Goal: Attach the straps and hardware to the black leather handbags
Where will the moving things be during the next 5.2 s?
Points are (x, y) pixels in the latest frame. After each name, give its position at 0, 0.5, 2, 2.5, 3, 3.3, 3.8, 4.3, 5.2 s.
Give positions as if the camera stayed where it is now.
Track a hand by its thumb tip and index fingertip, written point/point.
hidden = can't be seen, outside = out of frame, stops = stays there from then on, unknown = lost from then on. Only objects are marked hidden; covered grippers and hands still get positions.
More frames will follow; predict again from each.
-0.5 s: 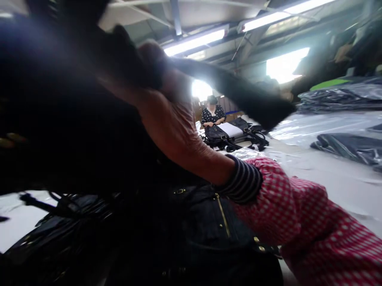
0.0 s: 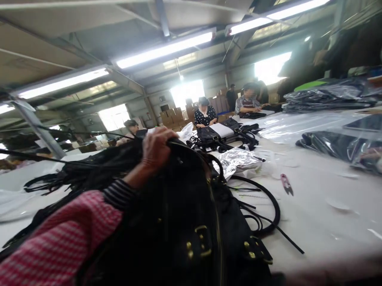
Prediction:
black leather handbag with gold zipper: (191, 218) (204, 227) (207, 223) (205, 216) (203, 223) (197, 228) (200, 222) (195, 217) (196, 221)
left hand: (173, 144)/(176, 139) (198, 171)/(197, 165) (180, 169)/(190, 165) (201, 194)/(215, 189) (184, 193)/(184, 199) (191, 192)/(183, 195) (184, 191)/(185, 194) (181, 192)/(187, 195) (185, 194)/(190, 194)

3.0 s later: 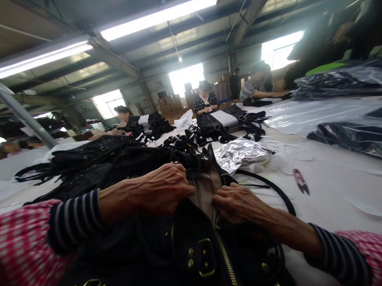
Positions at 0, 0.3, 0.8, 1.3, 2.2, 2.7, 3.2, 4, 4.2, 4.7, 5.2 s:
black leather handbag with gold zipper: (203, 230) (195, 233) (199, 223) (193, 218) (194, 223) (203, 224) (203, 238) (203, 236) stops
small yellow-green tag: hidden hidden hidden hidden hidden hidden hidden (276, 164) (241, 169) (197, 194) hidden
left hand: (180, 194)/(180, 202) (189, 191)/(179, 193) (180, 188)/(182, 191) (177, 189)/(184, 192) (181, 191)/(188, 191) (184, 193)/(189, 198) (177, 199)/(190, 197) (181, 198)/(188, 198) (183, 200)/(187, 203) (177, 195)/(189, 199) (183, 191)/(187, 198)
right hand: (220, 206)/(222, 209) (206, 190)/(202, 187) (192, 182)/(192, 183) (191, 187)/(192, 184) (195, 200)/(195, 200) (268, 175)/(267, 176) unknown

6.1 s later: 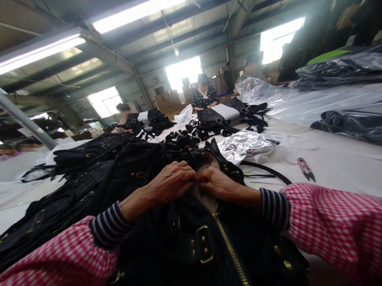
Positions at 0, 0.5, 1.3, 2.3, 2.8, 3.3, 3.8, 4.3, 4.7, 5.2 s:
black leather handbag with gold zipper: (210, 222) (213, 224) (214, 220) (210, 207) (214, 212) (214, 212) (213, 214) (212, 214) (213, 216) (216, 217)
thin white tag string: hidden hidden hidden hidden (272, 142) (276, 157) (307, 186) (257, 177) stops
left hand: (194, 185)/(193, 187) (192, 191)/(195, 191) (198, 197)/(195, 183) (199, 176)/(200, 176) (195, 172)/(194, 174) (195, 173)/(195, 175) (197, 173)/(195, 175) (198, 171)/(195, 175) (198, 172)/(196, 176) (194, 169)/(194, 173)
right hand: (203, 187)/(203, 191) (209, 197)/(207, 197) (204, 175)/(204, 176) (203, 174)/(205, 174) (271, 152)/(275, 155) (276, 156)/(287, 165) (300, 187)/(318, 202) (262, 178)/(267, 180) (266, 179)/(268, 182) (259, 176)/(262, 178)

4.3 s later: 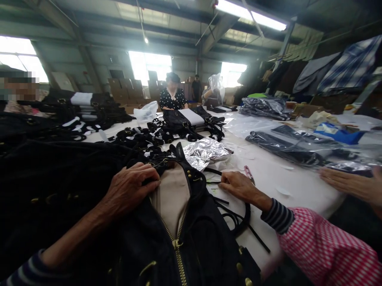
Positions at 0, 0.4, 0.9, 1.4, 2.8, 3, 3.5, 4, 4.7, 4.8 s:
black leather handbag with gold zipper: (173, 234) (174, 236) (177, 237) (170, 239) (163, 191) (164, 190) (161, 194) (169, 213) (169, 237) (169, 237)
bundled black strap with clasp and white wrap: hidden hidden hidden hidden (159, 151) (158, 153) (159, 154) (175, 142) (199, 193) (204, 202)
left hand: (160, 181)/(156, 185) (160, 182)/(157, 186) (155, 178)/(154, 182) (149, 179)/(149, 185) (151, 183)/(152, 187) (150, 184)/(150, 188) (151, 182)/(149, 187) stops
right hand: (221, 184)/(224, 186) (224, 185)/(226, 188) (220, 183)/(222, 185) (171, 200)/(167, 188) (159, 151)/(161, 150) (159, 154)/(162, 151) (161, 147)/(163, 146) (172, 116)/(173, 116) (207, 184)/(208, 183) (208, 184)/(211, 184)

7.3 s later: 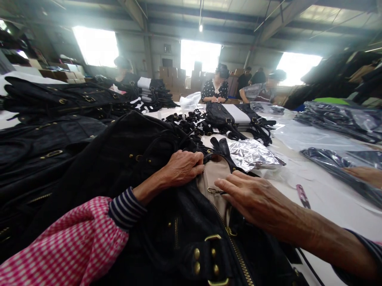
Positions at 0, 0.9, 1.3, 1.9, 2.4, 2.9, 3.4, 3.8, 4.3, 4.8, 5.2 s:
black leather handbag with gold zipper: (216, 224) (215, 221) (216, 222) (219, 221) (217, 220) (217, 219) (215, 220) (222, 224) (222, 225) stops
bundled black strap with clasp and white wrap: (254, 218) (259, 217) (257, 216) (255, 212) (252, 211) (248, 213) (253, 215) (262, 218) (266, 222) stops
left hand: (202, 166)/(198, 169) (200, 165)/(198, 170) (200, 165)/(197, 170) (204, 166)/(200, 171) (200, 171)/(204, 171) (202, 173)/(205, 172) (204, 171)/(204, 171) (212, 161)/(211, 161) (212, 162)/(213, 162) (214, 164)/(216, 165) (216, 165)/(218, 167)
right hand: (230, 195)/(220, 193) (218, 175)/(225, 183) (213, 174)/(219, 179) (206, 172)/(214, 176) (205, 173)/(209, 175) (211, 174)/(208, 176) (211, 175)/(211, 175) (224, 181)/(220, 179) (238, 195)/(235, 192) (231, 197)/(227, 200) (229, 203)/(226, 203)

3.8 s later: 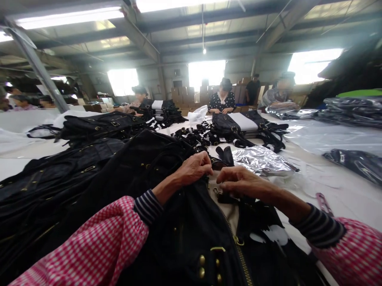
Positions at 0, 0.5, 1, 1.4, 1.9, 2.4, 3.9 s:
thin white tag string: hidden (230, 197) (228, 195) (227, 195) (214, 169) stops
left hand: (211, 169)/(210, 169) (211, 171)/(211, 170) (213, 172)/(215, 173) (214, 173)/(217, 174) (212, 171)/(216, 173) (212, 171)/(215, 173) (210, 173)/(212, 175)
right hand: (220, 188)/(219, 186) (232, 201)/(230, 198) (225, 202)/(222, 205) (222, 207)/(220, 208) (215, 166)/(217, 172) (211, 169)/(215, 178) (210, 169)/(216, 175)

